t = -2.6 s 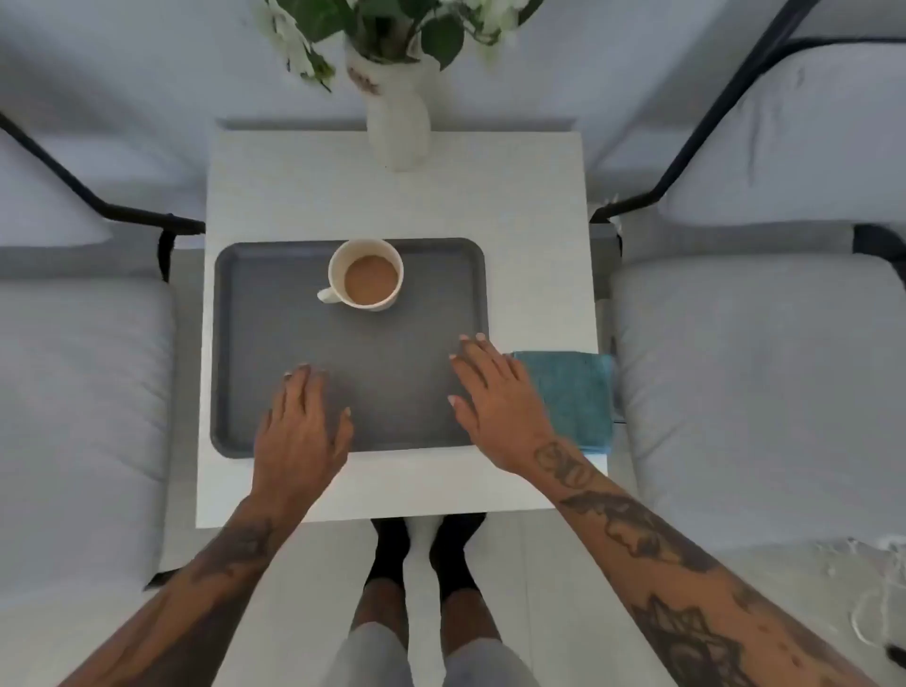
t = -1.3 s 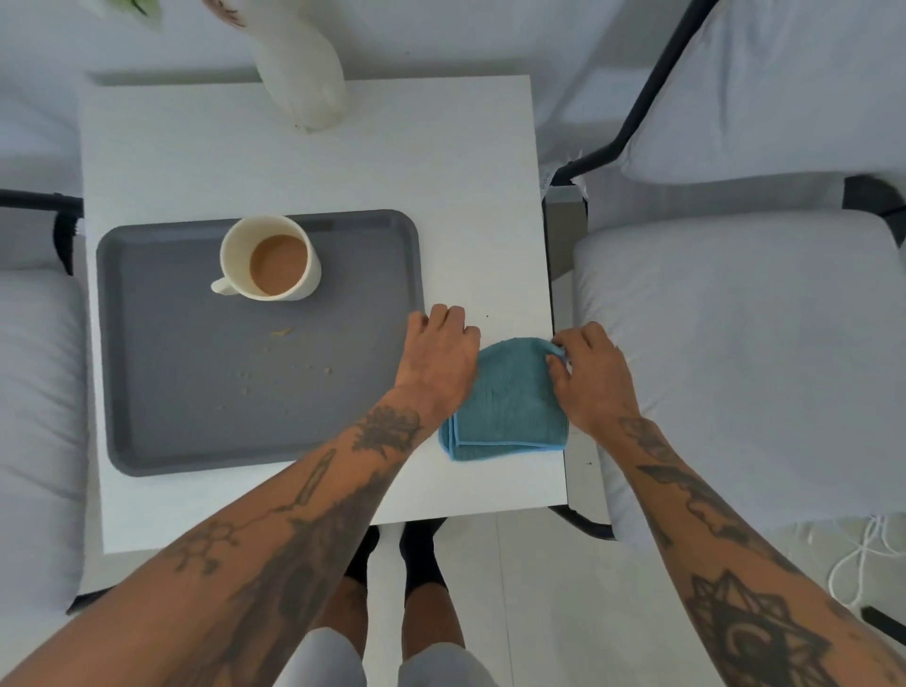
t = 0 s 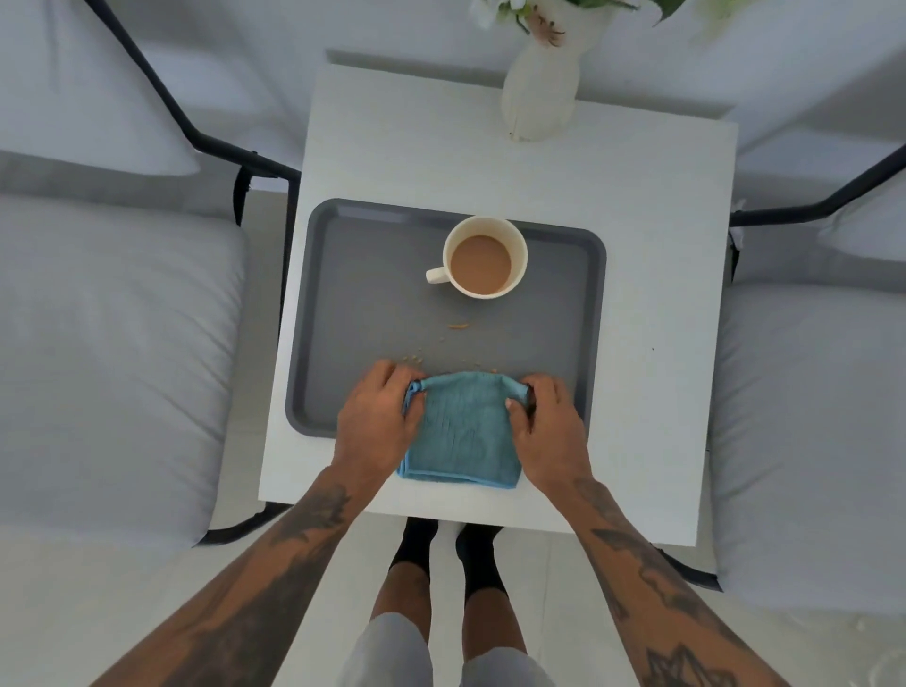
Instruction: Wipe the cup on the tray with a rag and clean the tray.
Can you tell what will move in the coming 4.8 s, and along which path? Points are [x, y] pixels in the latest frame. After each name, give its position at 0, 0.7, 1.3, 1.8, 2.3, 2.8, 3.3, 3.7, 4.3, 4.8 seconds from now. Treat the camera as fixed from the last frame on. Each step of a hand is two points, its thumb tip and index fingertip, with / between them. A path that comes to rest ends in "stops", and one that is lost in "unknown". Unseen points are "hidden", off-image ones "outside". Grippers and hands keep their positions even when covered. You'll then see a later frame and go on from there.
cream cup with coffee: [484, 258] [485, 262] [577, 259] [519, 275] [433, 274] [455, 274] [455, 276] [452, 274] [350, 242] [338, 240]
teal rag: [463, 429] [507, 431] [584, 287] [451, 388] [541, 450] [536, 448] [536, 448] [536, 448] [536, 448] [528, 417]
left hand: [421, 397]/[415, 383] [485, 316]/[502, 227] [599, 352]/[611, 210] [500, 356]/[559, 221] [421, 345]/[460, 234] [445, 333]/[478, 229] [449, 335]/[451, 223] [434, 317]/[438, 252] [338, 289]/[341, 217] [298, 346]/[279, 309]
right hand: [514, 398]/[521, 388] [555, 413]/[524, 410] [623, 252]/[568, 229] [519, 299]/[477, 309] [570, 393]/[554, 418] [482, 311]/[500, 254] [460, 322]/[493, 238] [459, 319]/[488, 243] [368, 288]/[389, 207] [506, 418]/[546, 379]

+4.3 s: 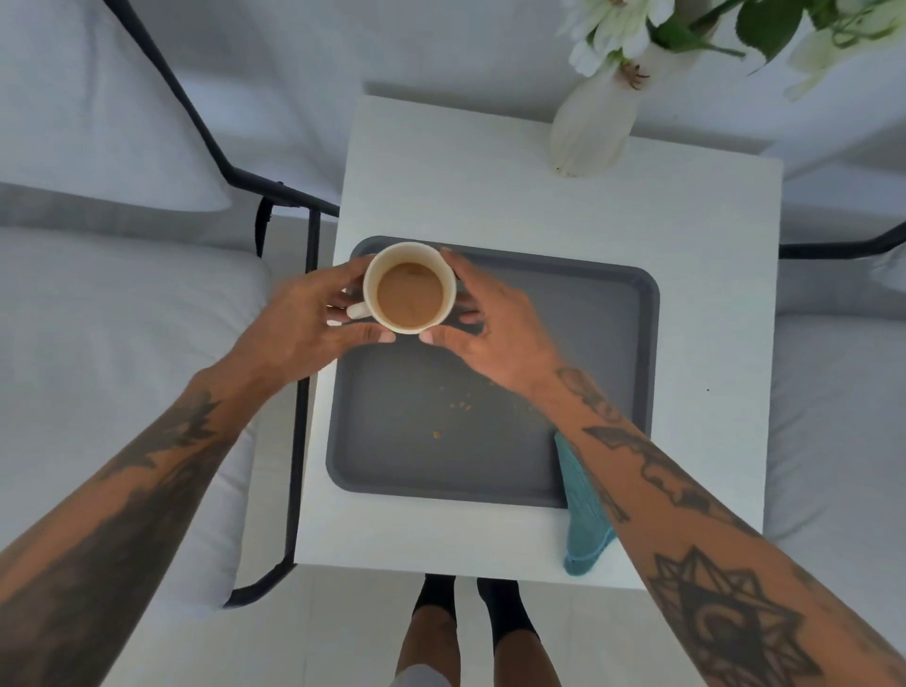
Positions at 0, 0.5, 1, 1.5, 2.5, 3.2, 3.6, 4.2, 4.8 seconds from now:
teal rag: [585, 510] [583, 465] [551, 367] [399, 388] [611, 393] [522, 276] [579, 354] [462, 407] [596, 311]
left hand: [396, 340]/[398, 261] [345, 397]/[322, 356] [380, 440]/[351, 386] [360, 449]/[347, 383] [394, 413]/[359, 360] [396, 412]/[364, 359] [396, 412]/[363, 358] [396, 409]/[367, 353] [399, 410]/[368, 352]
right hand: [422, 335]/[443, 248] [566, 469]/[605, 426] [519, 380]/[549, 343] [366, 414]/[368, 363] [591, 419]/[607, 374] [527, 294]/[524, 260] [573, 374]/[588, 336] [461, 439]/[447, 397] [592, 340]/[603, 301]

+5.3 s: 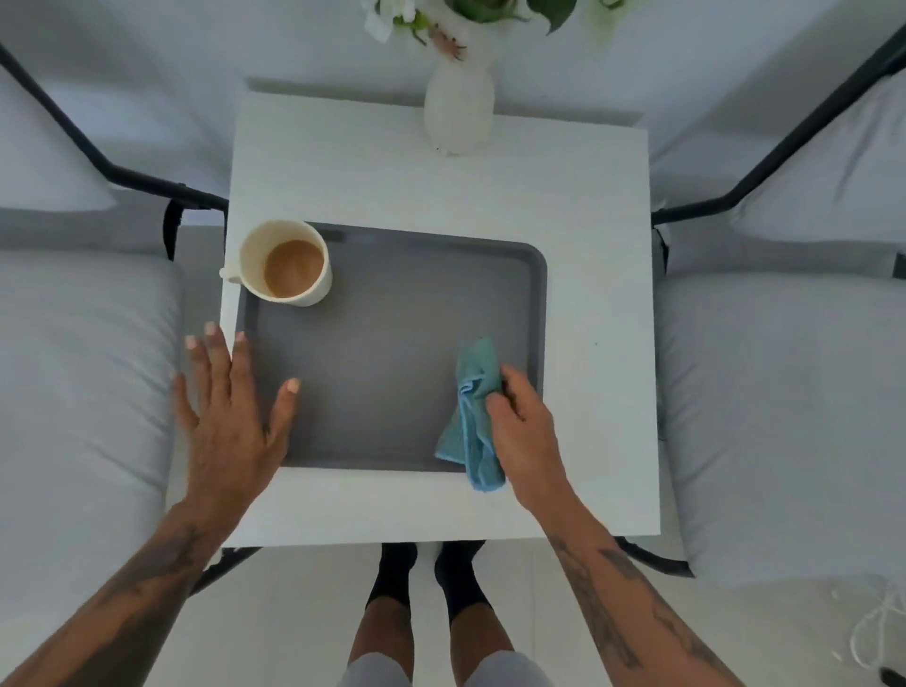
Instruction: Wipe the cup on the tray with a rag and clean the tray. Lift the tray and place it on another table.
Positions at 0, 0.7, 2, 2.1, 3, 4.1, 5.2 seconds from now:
cream cup with coffee: [286, 263] [286, 263] [286, 263] [286, 263] [331, 297] [397, 337] hidden
teal rag: [474, 415] [696, 481] [616, 419] [618, 417] [618, 417] [618, 417] hidden
left hand: [293, 388]/[245, 340] [696, 507]/[641, 501] [572, 436]/[581, 403] [561, 416]/[565, 392] [349, 333]/[312, 242] [293, 400]/[275, 315] unknown
right hand: [493, 401]/[471, 378] [674, 529]/[665, 384] [620, 469]/[627, 421] [613, 456]/[623, 418] [540, 384]/[539, 341] [497, 388]/[514, 329] unknown

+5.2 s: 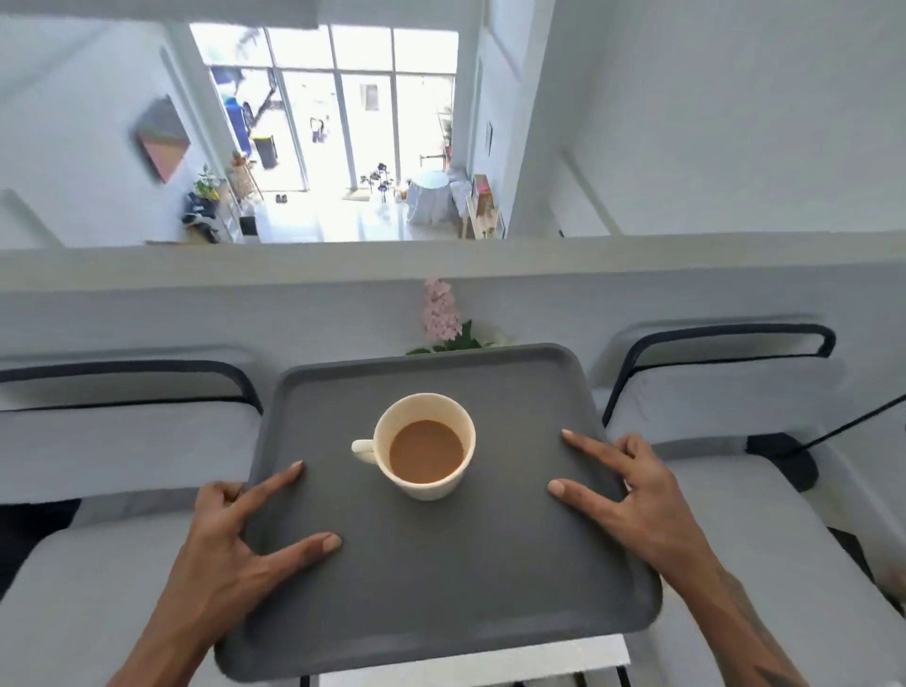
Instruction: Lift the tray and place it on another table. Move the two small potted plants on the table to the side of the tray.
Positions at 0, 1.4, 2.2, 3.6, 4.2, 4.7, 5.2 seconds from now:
gray plastic tray: [436, 503] outside hidden hidden hidden hidden hidden

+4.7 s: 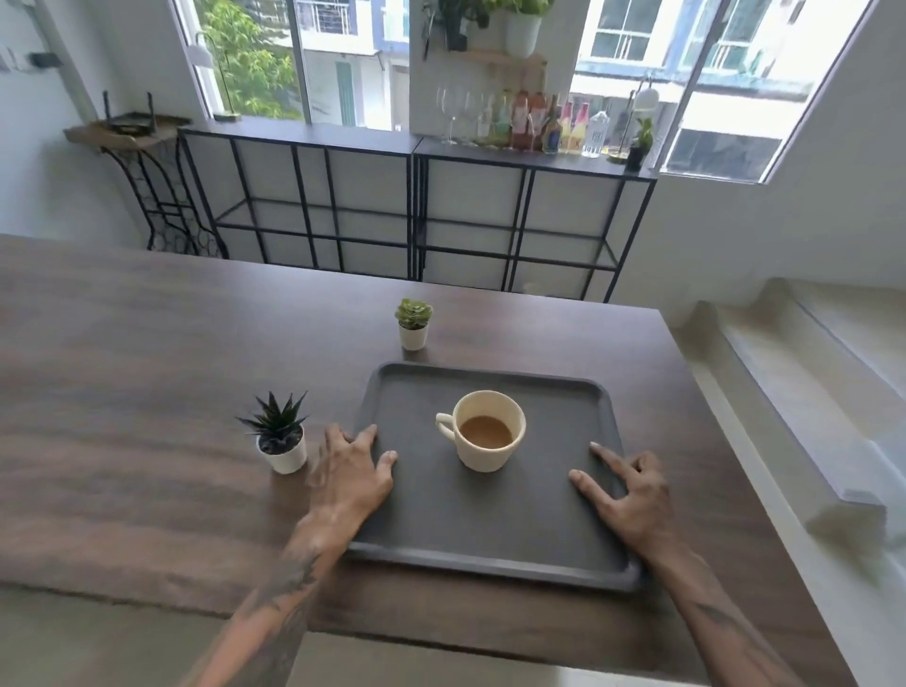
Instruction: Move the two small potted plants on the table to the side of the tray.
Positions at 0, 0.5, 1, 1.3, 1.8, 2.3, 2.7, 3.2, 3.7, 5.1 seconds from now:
spiky dark succulent in white pot: [280, 435] [280, 435] [280, 435] [280, 435] [280, 435] [287, 428] [266, 221] [469, 204] [541, 285] [546, 314]
light green rosette succulent in white pot: [413, 324] [413, 324] [413, 324] [413, 324] [413, 324] [408, 324] [423, 190] [607, 221] [593, 299] [587, 325]
left hand: [394, 450]/[371, 424] [397, 450]/[381, 423] [433, 450]/[418, 415] [400, 462]/[409, 449] [324, 463]/[254, 418] [318, 446]/[286, 426] [293, 249]/[266, 233] [488, 230]/[465, 211] [554, 305]/[540, 291] [418, 268]/[414, 273]
right hand: [574, 477]/[592, 451] [569, 464]/[589, 445] [537, 473]/[549, 435] [550, 441]/[561, 418] [398, 328]/[421, 277] [400, 329]/[408, 304] [413, 203]/[424, 172] [595, 237]/[614, 203] [591, 303]/[601, 280] [587, 297]/[615, 282]

